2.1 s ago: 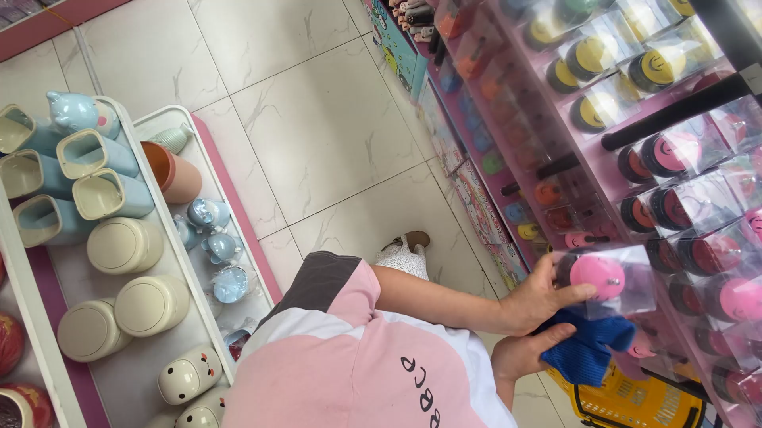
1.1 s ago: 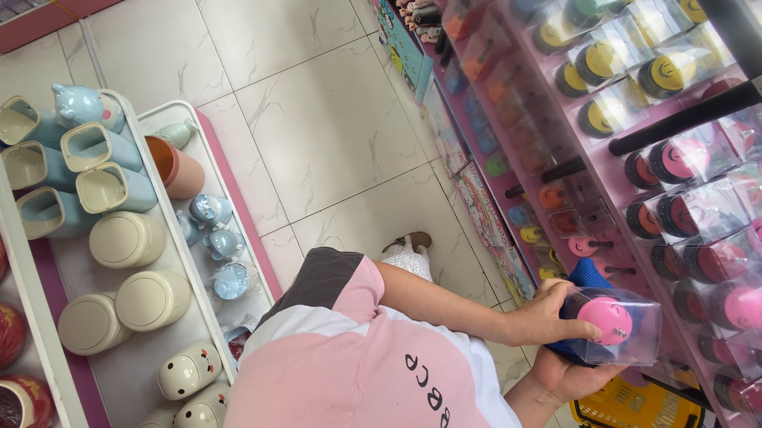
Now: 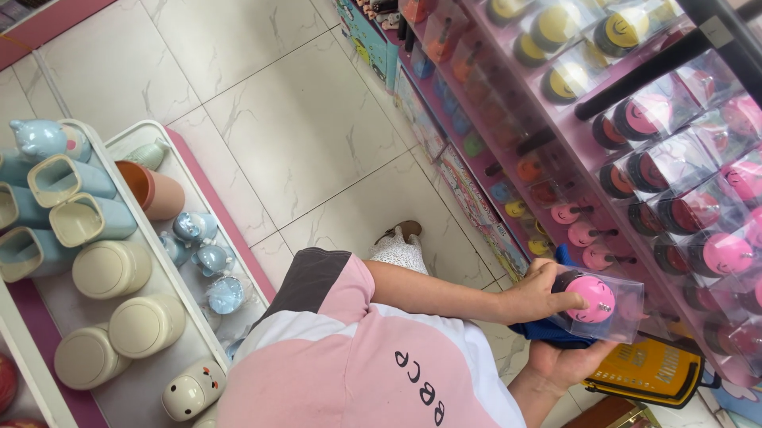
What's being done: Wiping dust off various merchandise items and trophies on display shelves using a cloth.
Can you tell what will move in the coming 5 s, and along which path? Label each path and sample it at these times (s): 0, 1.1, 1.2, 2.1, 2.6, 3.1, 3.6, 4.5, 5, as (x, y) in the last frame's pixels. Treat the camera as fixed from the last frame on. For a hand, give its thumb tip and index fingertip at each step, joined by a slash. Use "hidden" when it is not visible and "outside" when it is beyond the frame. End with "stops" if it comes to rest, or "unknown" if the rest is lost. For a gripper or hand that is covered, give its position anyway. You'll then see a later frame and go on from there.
blue cleaning cloth: (550, 327) (599, 324) (603, 324) (658, 410) outside outside outside (734, 400) (610, 373)
pink smiley bell in clear box: (595, 302) (602, 276) (610, 276) (688, 382) (756, 421) outside outside outside outside
left hand: (582, 304)/(564, 270) (585, 285)/(578, 257) (592, 286)/(585, 260) (644, 346)/(643, 335) (647, 340)/(642, 331) (645, 314)/(638, 296) (640, 293)/(628, 272) (633, 280)/(613, 263) (636, 153)/(589, 178)
right hand: (629, 335)/(611, 295) (563, 299)/(632, 311) (569, 293)/(644, 315) (643, 369)/outside (689, 394)/outside (757, 373)/outside outside (750, 379)/outside (661, 408)/(646, 385)

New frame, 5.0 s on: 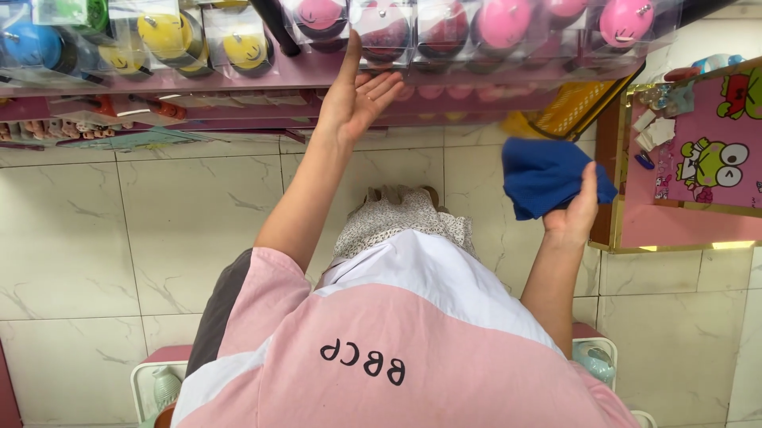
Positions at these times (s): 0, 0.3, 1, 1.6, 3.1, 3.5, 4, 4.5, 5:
blue cleaning cloth: (548, 176) (526, 178) (500, 160) (400, 142) (475, 166) (484, 175) (476, 179) (466, 174) (452, 171)
dark red bell in clear box: (383, 30) (382, 30) (378, 100) (355, 134) (383, 94) (383, 49) (394, 31) stops
yellow smiley bell in clear box: (245, 48) (245, 48) (245, 48) (245, 48) (245, 48) (245, 48) (245, 48) (245, 48) (256, 58)
left hand: (352, 45)/(367, 73) (361, 36)/(370, 66) (364, 111)/(364, 99) (354, 152)/(343, 131) (365, 113)/(377, 99) (375, 65)/(382, 57) (383, 44)/(380, 57) (263, 60)/(288, 74) (253, 49)/(266, 53)
right hand: (598, 164)/(577, 153) (562, 167)/(552, 156) (515, 163)/(511, 142) (385, 188)/(390, 151) (498, 163)/(492, 141) (511, 174)/(505, 155) (504, 176)/(493, 160) (495, 167)/(482, 153) (477, 162)/(464, 149)

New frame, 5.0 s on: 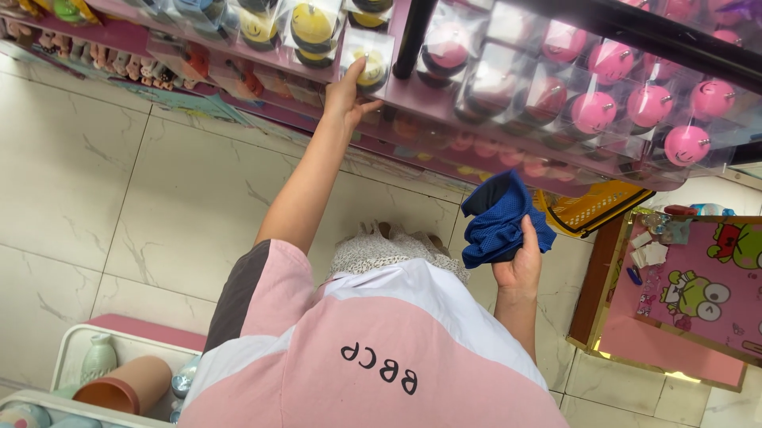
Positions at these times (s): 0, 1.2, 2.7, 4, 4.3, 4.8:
blue cleaning cloth: (501, 219) (388, 147) (472, 172) (469, 211) (472, 221) (470, 223)
yellow smiley bell in clear box: (367, 67) hidden (435, 199) (368, 103) (368, 73) (369, 58)
left hand: (362, 58)/(364, 66) (356, 154)/(359, 147) (422, 193)/(418, 174) (350, 98)/(361, 99) (351, 61)/(359, 74) (348, 42)/(355, 57)
right hand: (529, 217)/(517, 203) (375, 190)/(376, 159) (500, 178)/(458, 166) (499, 185)/(478, 178) (502, 196)/(483, 188) (499, 198)/(482, 191)

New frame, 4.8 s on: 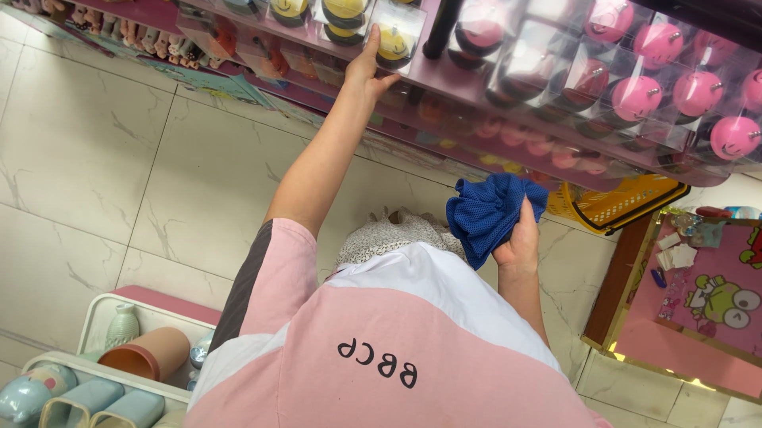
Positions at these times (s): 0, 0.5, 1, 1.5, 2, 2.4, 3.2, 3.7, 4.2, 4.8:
blue cleaning cloth: (489, 214) (484, 210) (480, 206) (468, 199) (420, 120) (422, 143) (511, 194) (486, 249) (487, 240) (439, 206)
yellow smiley bell in clear box: (345, 6) (345, 6) (346, 6) (327, 23) (377, 148) (390, 134) (474, 185) (480, 219) (410, 177) (334, 4)
left hand: (373, 24)/(379, 40) (361, 39)/(357, 50) outside (322, 24)/(328, 23) (401, 155)/(387, 128) (394, 145)/(381, 121) (461, 191)/(451, 163) (472, 224)/(458, 192) (402, 184)/(390, 165) outside/(330, 9)
right hand: (522, 190)/(504, 182) (513, 185)/(495, 178) (508, 180)/(490, 173) (503, 171)/(480, 165) (406, 175)/(393, 129) (407, 185)/(405, 151) (535, 181)/(500, 163) (533, 208)/(494, 195) (522, 212)/(495, 205) (475, 184)/(451, 171)

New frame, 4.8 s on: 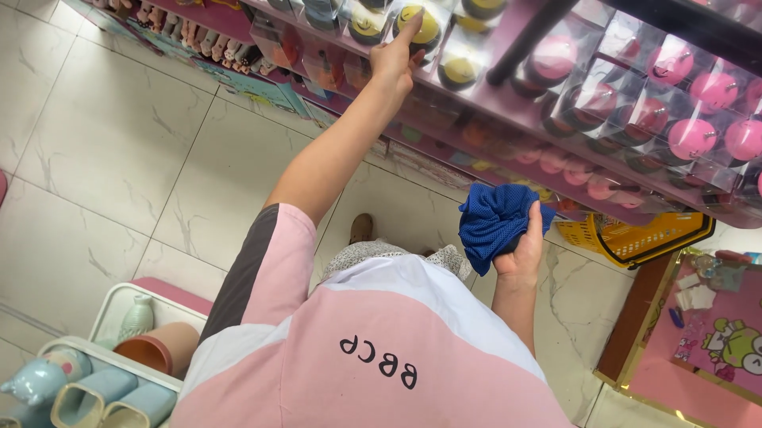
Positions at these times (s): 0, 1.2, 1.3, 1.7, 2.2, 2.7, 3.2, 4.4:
blue cleaning cloth: (498, 221) (467, 228) (463, 228) (443, 222) (420, 202) (329, 116) (387, 177) (411, 174)
orange-red handbell in clear box: (324, 65) (324, 65) (324, 65) (319, 60) (311, 98) (304, 145) (348, 168) (359, 196)
left hand: (419, 17)/(409, 30) (351, 105)/(341, 120) (345, 97)/(314, 97) (339, 78)/(294, 49) (315, 117)/(288, 87) (294, 175)/(292, 117) (313, 194)/(321, 136) (324, 212)/(354, 165)
right hand: (537, 203)/(512, 189) (503, 212)/(482, 200) (500, 213)/(481, 201) (477, 205)/(458, 196) (451, 184)/(431, 178) (317, 133)/(319, 102) (413, 142)/(378, 133) (405, 176)/(398, 176)

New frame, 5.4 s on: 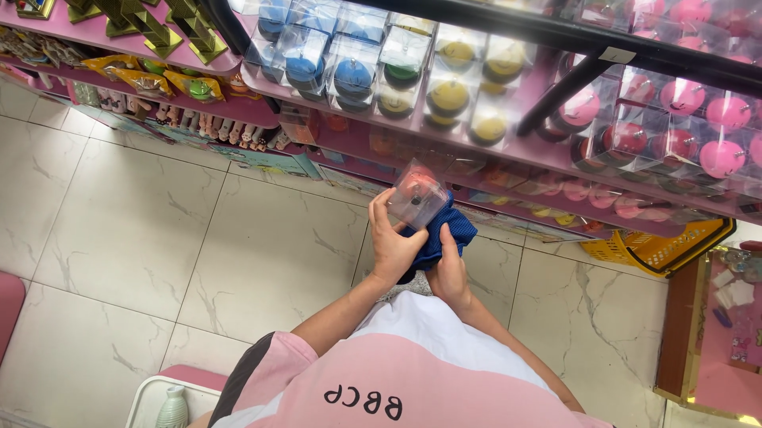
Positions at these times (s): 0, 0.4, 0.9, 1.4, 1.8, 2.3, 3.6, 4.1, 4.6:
blue cleaning cloth: (443, 235) (465, 228) (435, 260) (455, 260) (471, 271) (473, 271) (456, 262) (454, 248) (485, 288)
orange-red handbell in clear box: (418, 197) (434, 212) (407, 210) (336, 152) (347, 129) (349, 129) (353, 141) stops
orange-red handbell in clear box: (298, 124) (298, 124) (298, 124) (298, 124) (298, 124) (298, 124) (304, 187) (415, 260) (445, 288)
left hand: (423, 228)/(397, 188) (430, 246)/(412, 201) (411, 241)/(390, 199) (352, 173)/(318, 154) (362, 147)/(328, 131) (363, 142)/(325, 126) (311, 198)/(283, 182) (412, 279)/(403, 235) (439, 310)/(428, 267)
right hand: (448, 228)/(426, 215) (482, 206)/(457, 198) (448, 221)/(429, 219) (475, 235)/(456, 238) (496, 249)/(476, 248) (499, 251)/(480, 250) (482, 238)/(464, 240) (444, 249)/(435, 224) (479, 287)/(467, 268)

